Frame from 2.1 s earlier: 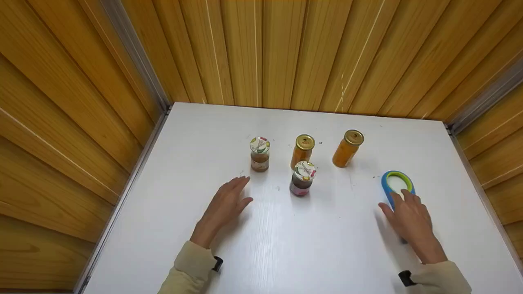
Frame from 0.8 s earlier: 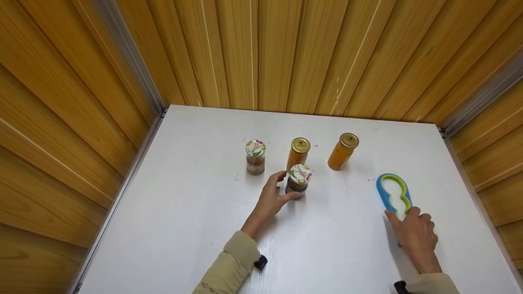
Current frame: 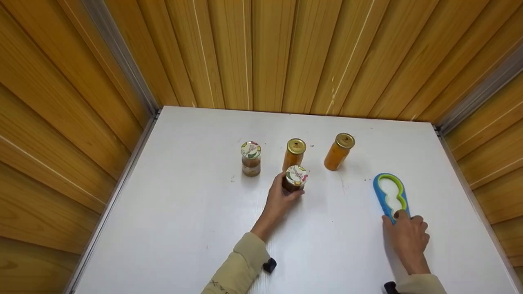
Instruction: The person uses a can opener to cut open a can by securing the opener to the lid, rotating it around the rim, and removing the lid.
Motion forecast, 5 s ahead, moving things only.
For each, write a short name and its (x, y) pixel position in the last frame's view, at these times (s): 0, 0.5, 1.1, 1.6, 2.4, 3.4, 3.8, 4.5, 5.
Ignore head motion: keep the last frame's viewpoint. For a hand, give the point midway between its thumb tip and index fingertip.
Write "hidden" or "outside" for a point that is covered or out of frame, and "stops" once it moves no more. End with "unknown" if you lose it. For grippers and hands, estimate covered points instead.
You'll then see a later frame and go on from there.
blue and green jar opener: (394, 204) (394, 205) (374, 200) (349, 195) (309, 197) (300, 204) stops
dark jam jar with pink label: (293, 185) (293, 186) (294, 190) (293, 198) (294, 210) (291, 213) stops
floral patterned jar lid: (297, 175) (297, 177) (298, 182) (297, 188) (297, 202) (300, 199) stops
left hand: (300, 184) (301, 186) (301, 190) (301, 197) (303, 207) stops
right hand: (397, 220) (399, 223) (382, 216) (358, 213) (322, 213) (310, 222) (309, 223) (316, 214) (321, 216)

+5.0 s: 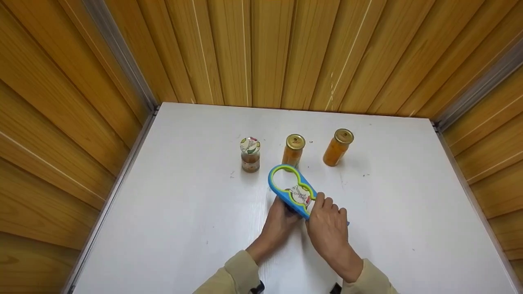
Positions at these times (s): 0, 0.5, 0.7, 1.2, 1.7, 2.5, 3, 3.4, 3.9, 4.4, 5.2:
blue and green jar opener: (301, 194) (301, 195) (301, 196) (302, 200) (302, 211) (299, 220) (296, 222) (296, 215) (309, 212) (315, 211) (318, 210)
dark jam jar with pink label: (291, 209) (291, 210) (291, 209) hidden hidden (287, 226) (281, 228) (282, 227) (282, 226) (278, 222) (247, 215)
floral patterned jar lid: (301, 194) (301, 194) (301, 195) (302, 199) (302, 210) (298, 220) (295, 221) (296, 214) (309, 211) (315, 211) (318, 210)
left hand: (303, 202) (305, 205) (305, 204) (308, 209) (309, 219) (298, 230) (295, 229) unknown
right hand: (320, 211) (323, 209) (323, 210) (326, 210) (321, 213) (316, 213) (311, 214) (312, 211) (327, 211) (332, 212) (337, 212)

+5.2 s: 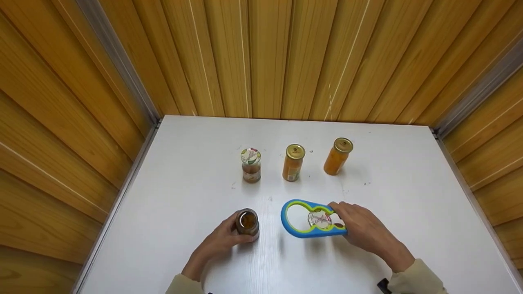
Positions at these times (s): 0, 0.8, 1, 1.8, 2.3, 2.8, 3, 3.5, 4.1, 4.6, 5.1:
blue and green jar opener: (320, 220) (320, 221) (321, 220) (320, 220) (319, 218) (317, 215) (316, 214) (313, 211) (310, 209) (308, 207) (306, 207)
dark jam jar with pink label: (248, 225) (220, 210) (216, 204) (209, 176) (211, 163) stops
floral patterned jar lid: (320, 220) (320, 221) (321, 220) (320, 219) (319, 218) (317, 215) (316, 214) (313, 211) (310, 209) (308, 207) (306, 207)
left hand: (257, 226) (229, 210) (224, 205) (216, 177) (217, 165) (215, 159) (214, 159) (208, 163) (222, 170) (252, 182) (274, 196)
right hand: (338, 221) (340, 223) (341, 223) (340, 223) (338, 221) (337, 218) (336, 218) (332, 214) (329, 212) (326, 210) (322, 209)

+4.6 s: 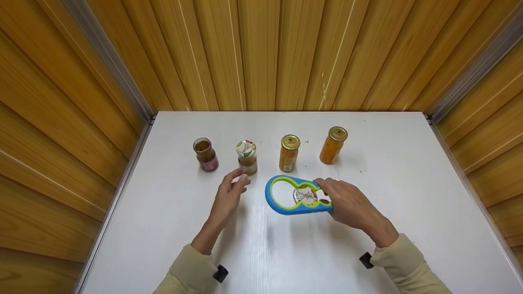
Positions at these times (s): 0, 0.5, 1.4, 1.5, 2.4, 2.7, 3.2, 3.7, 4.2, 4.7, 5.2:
blue and green jar opener: (305, 196) (302, 196) (296, 204) (295, 205) (291, 213) (291, 215) (292, 215) (298, 212) (307, 211) (310, 211) (311, 209)
floral patterned jar lid: (305, 196) (302, 196) (296, 204) (295, 205) (291, 212) (291, 214) (290, 214) (279, 217) (254, 218) (218, 201) (191, 181)
left hand: (248, 174) (270, 186) (289, 200) (290, 201) (298, 212) (298, 214) (297, 216) (286, 214) (257, 211) (217, 194) (196, 174)
right hand: (322, 198) (319, 198) (312, 205) (311, 206) (306, 212) (304, 213) (304, 213) (310, 213) (319, 214) (323, 214) (324, 213)

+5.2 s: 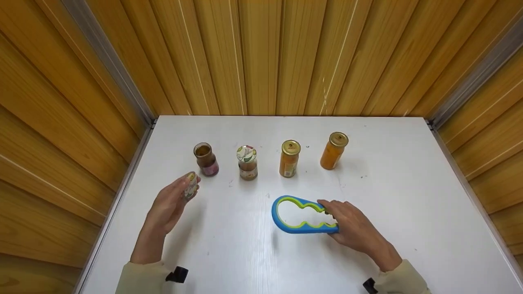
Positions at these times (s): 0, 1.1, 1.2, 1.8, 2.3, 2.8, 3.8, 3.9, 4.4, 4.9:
floral patterned jar lid: (191, 186) (199, 184) (199, 184) (203, 190) (202, 192) (202, 193) (200, 196) stops
left hand: (196, 180) (208, 184) (209, 185) (211, 191) (210, 193) (209, 193) (224, 177) (226, 174) (234, 168) (244, 165)

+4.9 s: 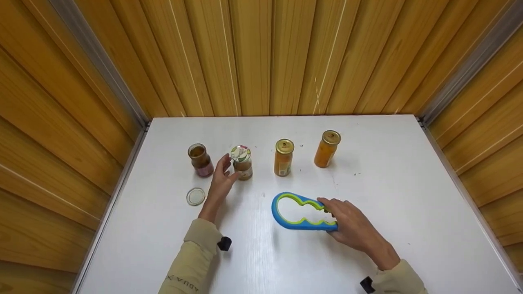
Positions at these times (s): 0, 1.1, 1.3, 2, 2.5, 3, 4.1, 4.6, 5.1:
blue and green jar opener: (311, 212) (311, 210) (311, 210) (310, 208) (305, 201) (286, 203) (276, 204) (278, 207) (281, 213)
brown jam jar with floral lid: (242, 163) (243, 163) (243, 164) (249, 182) (258, 199) (268, 208) (275, 210) (276, 212) (279, 219)
left hand: (239, 165) (249, 160) (250, 162) (258, 180) (268, 197) (279, 207) (281, 211) (282, 214) (288, 221)
right hand: (324, 218) (325, 215) (326, 214) (324, 212) (322, 207) (305, 210) (295, 211) (297, 214) (307, 223)

